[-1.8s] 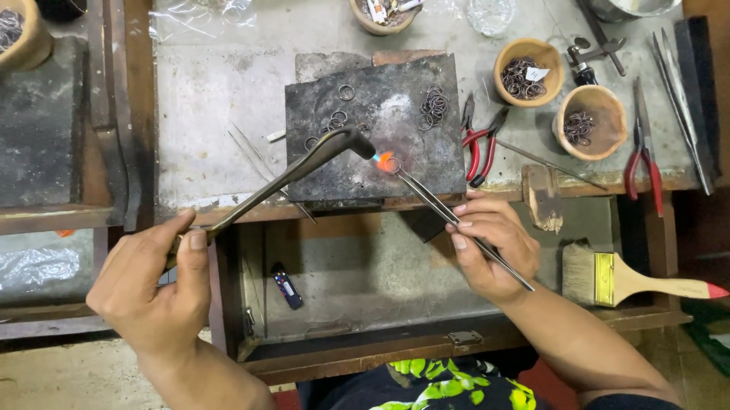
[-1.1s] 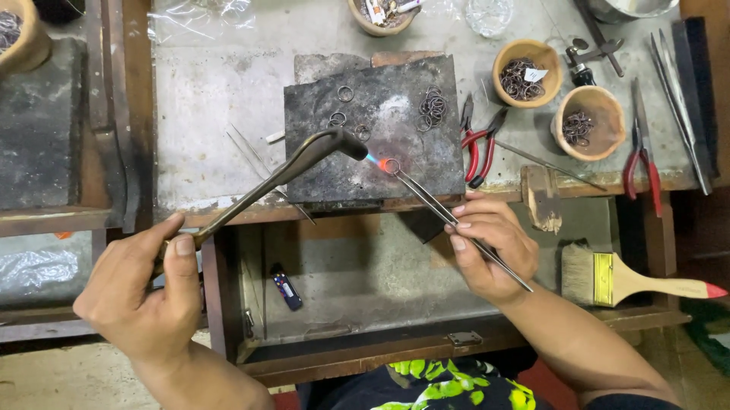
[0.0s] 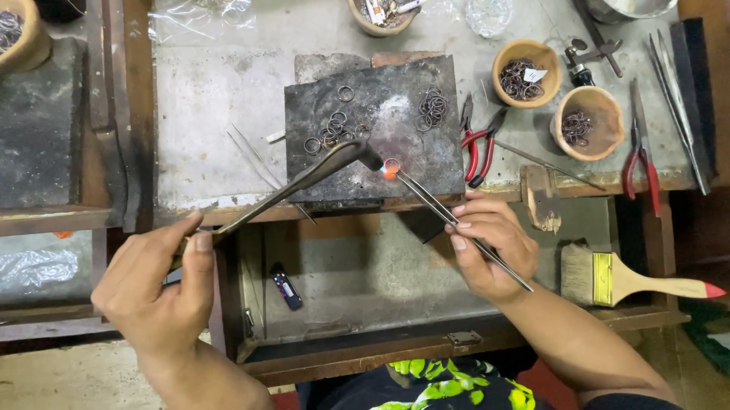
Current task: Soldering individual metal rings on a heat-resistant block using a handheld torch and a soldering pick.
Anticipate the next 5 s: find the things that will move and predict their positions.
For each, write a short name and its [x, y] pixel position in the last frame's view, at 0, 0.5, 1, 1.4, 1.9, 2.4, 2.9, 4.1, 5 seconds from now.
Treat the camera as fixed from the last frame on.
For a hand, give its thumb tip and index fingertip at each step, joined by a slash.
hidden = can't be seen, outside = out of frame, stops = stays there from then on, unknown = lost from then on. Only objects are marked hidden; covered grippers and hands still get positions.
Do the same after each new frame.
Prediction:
handheld gas torch: [283, 194] [274, 177] [290, 182] [248, 161] [286, 193] [286, 193] [286, 192] [296, 197] [297, 192]
long steel tweezers: [464, 230] [464, 230] [492, 226] [491, 227] [496, 203] [490, 202] [488, 200] [488, 199] [508, 210]
short solder wire: hidden hidden hidden [421, 167] [411, 188] [406, 184] [406, 182] [407, 182] [429, 162]
left hand: [200, 229]/[198, 219] [183, 227]/[186, 216] [211, 221]/[211, 211] [168, 224]/[170, 211] [198, 230]/[197, 218] [202, 230]/[198, 217] [203, 230]/[198, 217] [218, 230]/[213, 215] [217, 226]/[215, 213]
right hand: [457, 236]/[458, 231] [454, 237]/[455, 231] [483, 225]/[488, 216] [478, 224]/[482, 217] [501, 203]/[494, 195] [492, 201]/[488, 196] [491, 199]/[486, 193] [491, 199]/[486, 192] [508, 210]/[512, 195]

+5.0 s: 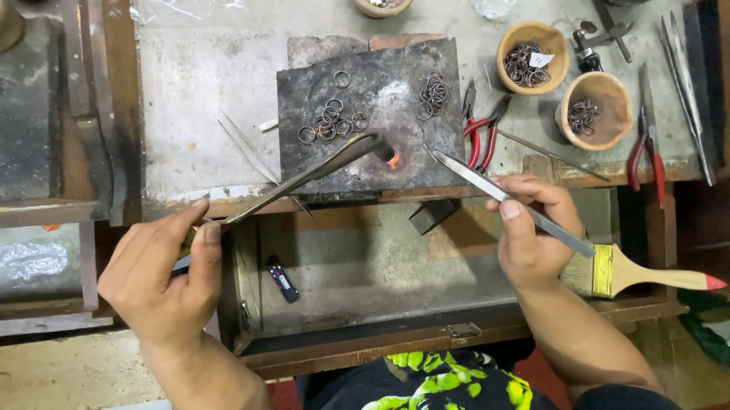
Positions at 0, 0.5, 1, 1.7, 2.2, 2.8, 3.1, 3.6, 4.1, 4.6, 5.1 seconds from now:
handheld gas torch: [292, 184] [277, 175] [229, 148] [239, 151] [239, 153] [243, 152] [245, 150] [285, 175] [292, 177] [296, 183] [296, 185]
long steel tweezers: [511, 203] [522, 202] [492, 173] [520, 164] [532, 181] [534, 180] [539, 182] [517, 161] [526, 171] [532, 188] [531, 191]
small metal ring: [392, 158] [392, 158] [390, 155] [408, 165] [423, 190] [427, 191] [433, 197] [421, 154] [399, 157] stops
left hand: [208, 220]/[205, 207] [194, 215]/[191, 204] [149, 217]/[148, 203] [156, 216]/[154, 202] [157, 217]/[156, 203] [160, 216]/[159, 202] [161, 216]/[159, 202] [198, 219]/[200, 208] [205, 219]/[202, 208] [208, 224]/[203, 210] [210, 224]/[204, 208]
right hand: [512, 203]/[515, 187] [514, 202]/[521, 192] [476, 173]/[479, 161] [519, 159]/[514, 155] [544, 178]/[532, 171] [554, 184]/[546, 174] [555, 186]/[548, 180] [503, 159]/[499, 154] [517, 168]/[515, 161] [517, 185]/[520, 174] [517, 187]/[519, 178]

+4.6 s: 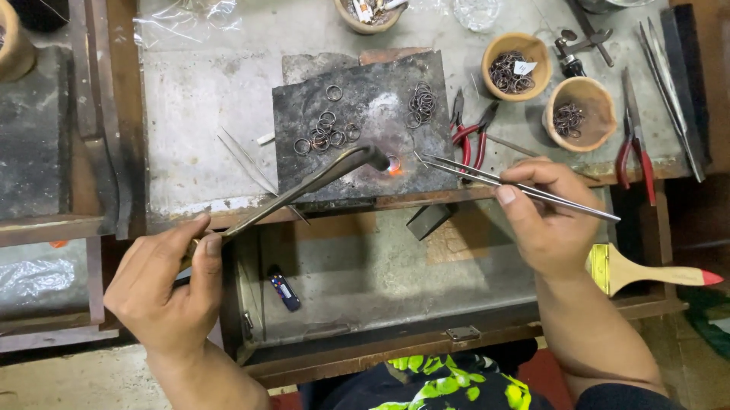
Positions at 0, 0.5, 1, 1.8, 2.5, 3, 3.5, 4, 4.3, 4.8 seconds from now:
handheld gas torch: [293, 192] [294, 194] [295, 194] [298, 194] [299, 195] [279, 184] [280, 186] [280, 187] [287, 197] [291, 200]
long steel tweezers: [520, 189] [520, 193] [510, 186] [522, 186] [521, 187] [516, 188] [516, 190] [532, 184] [505, 180] [496, 179]
short solder wire: [420, 159] [420, 159] [420, 159] [420, 159] [420, 159] [420, 159] [420, 159] [429, 159] [412, 189] [406, 182]
left hand: [210, 234]/[205, 221] [212, 234]/[207, 219] [211, 233]/[208, 218] [213, 232]/[209, 219] [215, 234]/[210, 217] [193, 234]/[191, 219] [193, 235]/[191, 220] [194, 235]/[190, 220] [205, 237]/[201, 220] [211, 236]/[208, 219]
right hand: [506, 187]/[509, 176] [505, 189]/[507, 181] [501, 187]/[501, 178] [512, 184]/[513, 176] [511, 183]/[512, 177] [501, 184]/[504, 179] [506, 188]/[511, 179] [519, 174]/[519, 171] [508, 178]/[499, 171] [497, 179]/[488, 172]

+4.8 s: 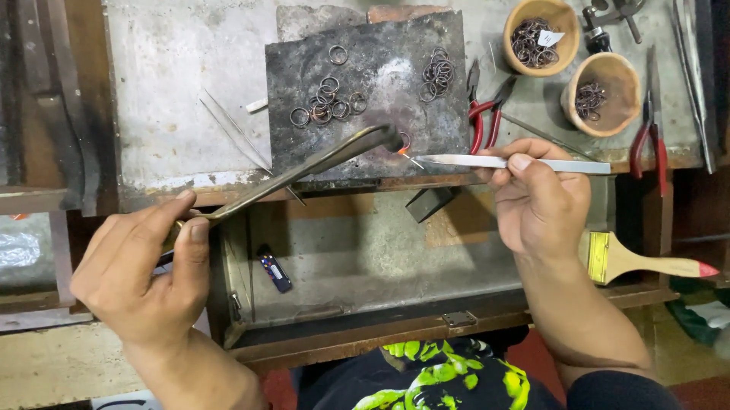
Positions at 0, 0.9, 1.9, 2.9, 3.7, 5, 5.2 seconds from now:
handheld gas torch: [287, 178] [291, 177] [290, 176] [209, 124] [224, 128] [185, 117] [181, 118]
long steel tweezers: [513, 163] [513, 163] [515, 162] [509, 182] [509, 152] [500, 167] [469, 147]
left hand: [195, 218]/[191, 197] [200, 216]/[194, 196] [200, 215]/[193, 195] [127, 206]/[126, 188] [138, 208]/[134, 190] [103, 210]/[105, 191] [99, 213]/[101, 193]
right hand: [515, 163]/[506, 154] [513, 162]/[506, 156] [519, 162]/[510, 153] [490, 183]/[496, 168] [507, 151]/[502, 143] [487, 169]/[488, 153] [456, 147]/[460, 129]

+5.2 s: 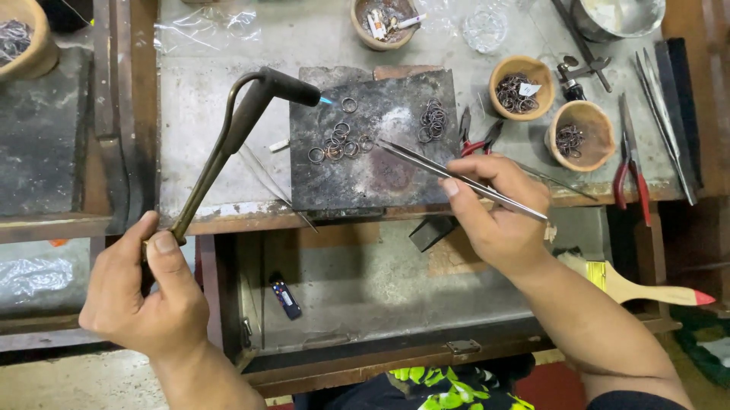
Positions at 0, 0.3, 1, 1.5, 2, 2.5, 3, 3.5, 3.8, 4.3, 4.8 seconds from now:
handheld gas torch: [221, 157] [222, 159] [310, 193] [307, 195] [291, 189] [282, 187] [298, 194] [300, 193] [297, 193] [284, 198] [291, 193]
long steel tweezers: [461, 180] [450, 172] [509, 231] [491, 207] [485, 213] [486, 214] [481, 218] stops
small metal ring: [365, 142] [364, 143] [390, 174] stops
left hand: [152, 234]/[151, 218] [153, 235]/[154, 217] [225, 232]/[224, 219] [226, 232]/[222, 219] [207, 231]/[207, 219] [201, 231]/[196, 220] [224, 231]/[214, 224] [224, 230]/[217, 221] [218, 229]/[215, 219] [202, 235]/[198, 225] [213, 232]/[205, 224]
right hand: [450, 180]/[453, 166] [437, 171]/[437, 158] [505, 235]/[507, 223] [485, 208]/[482, 194] [484, 218]/[479, 208] [486, 221]/[484, 207] [480, 224]/[479, 212] stops

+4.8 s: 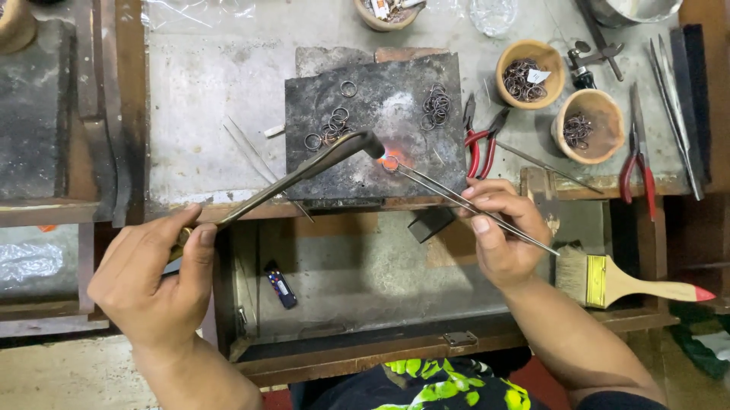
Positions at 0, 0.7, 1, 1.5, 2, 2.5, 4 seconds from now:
handheld gas torch: [286, 181] [273, 178] [285, 189] [284, 190] [283, 188] [283, 189] [259, 177]
left hand: [203, 222]/[195, 213] [186, 222]/[182, 213] [200, 225]/[196, 216] [196, 225]/[192, 216] [194, 227]/[191, 213] [199, 226]/[192, 214] [164, 231]/[162, 217]

